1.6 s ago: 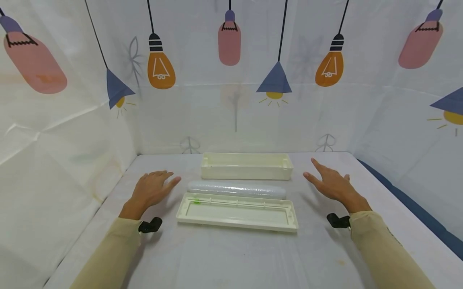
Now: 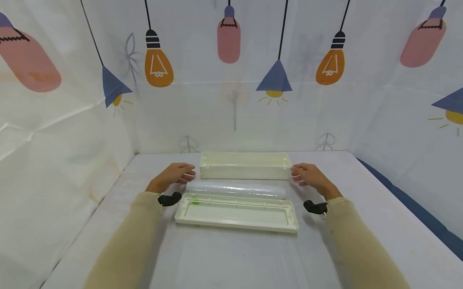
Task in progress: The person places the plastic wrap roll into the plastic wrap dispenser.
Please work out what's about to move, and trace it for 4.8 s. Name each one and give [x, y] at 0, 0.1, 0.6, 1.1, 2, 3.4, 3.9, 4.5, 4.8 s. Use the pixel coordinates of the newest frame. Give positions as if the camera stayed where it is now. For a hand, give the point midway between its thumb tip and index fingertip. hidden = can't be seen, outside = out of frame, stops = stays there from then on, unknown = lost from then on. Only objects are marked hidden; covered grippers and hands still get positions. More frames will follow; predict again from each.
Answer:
cream rectangular dispenser box: [246, 166] [246, 166] [246, 166] [246, 166] [243, 167] [233, 173] [238, 173] stops
left hand: [192, 169] [194, 169] [199, 166] [201, 164] [198, 164] [186, 171] [181, 180] [185, 186] [185, 188]
right hand: [294, 169] [294, 169] [293, 167] [293, 167] [291, 168] [283, 174] [290, 179] [288, 187] [286, 190]

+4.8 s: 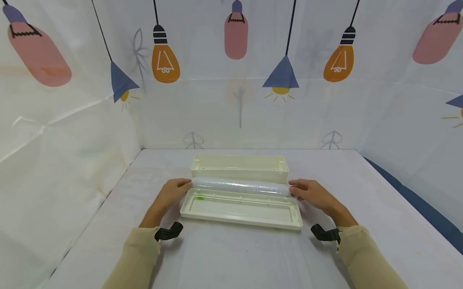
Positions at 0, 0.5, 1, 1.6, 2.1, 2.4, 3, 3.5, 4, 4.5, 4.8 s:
roll of clear plastic wrap: [240, 187] [240, 186] [240, 187] [240, 187] [240, 182] [240, 179] [240, 175] [241, 170] [241, 165] stops
left hand: [190, 184] [191, 184] [191, 184] [191, 185] [191, 180] [191, 179] [190, 173] [193, 168] [192, 162] stops
right hand: [291, 188] [290, 191] [289, 191] [287, 191] [290, 183] [291, 181] [291, 177] [293, 170] [291, 163] stops

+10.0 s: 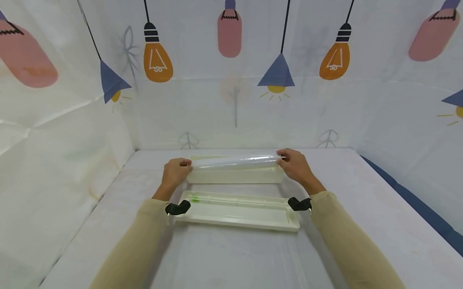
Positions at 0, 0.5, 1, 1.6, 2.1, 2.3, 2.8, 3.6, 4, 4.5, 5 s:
cream dispenser lid with green label: [238, 211] [238, 211] [238, 211] [238, 211] [238, 211] [238, 211] [238, 211] [237, 210] [235, 206] [235, 199] [236, 192]
left hand: [190, 165] [191, 165] [190, 166] [185, 173] [184, 184] [184, 187] [190, 193] [188, 193] [186, 191] [185, 181] [182, 175]
right hand: [279, 157] [279, 159] [281, 157] [291, 166] [300, 176] [299, 179] [292, 194] [288, 203] [286, 196] [289, 187] [290, 184]

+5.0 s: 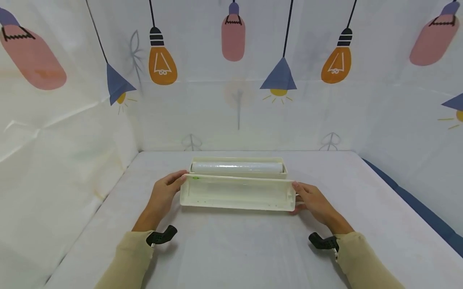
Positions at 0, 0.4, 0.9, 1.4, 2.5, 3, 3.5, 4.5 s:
cream dispenser lid with green label: [238, 193] [239, 188] [239, 183] [241, 181] [242, 177] [243, 170] [243, 168] [243, 164]
left hand: [185, 175] [185, 176] [183, 174] [185, 175] [186, 174] [187, 167] [188, 165] [191, 167]
right hand: [292, 186] [292, 182] [294, 177] [296, 176] [299, 173] [299, 170] [297, 167] [292, 166]

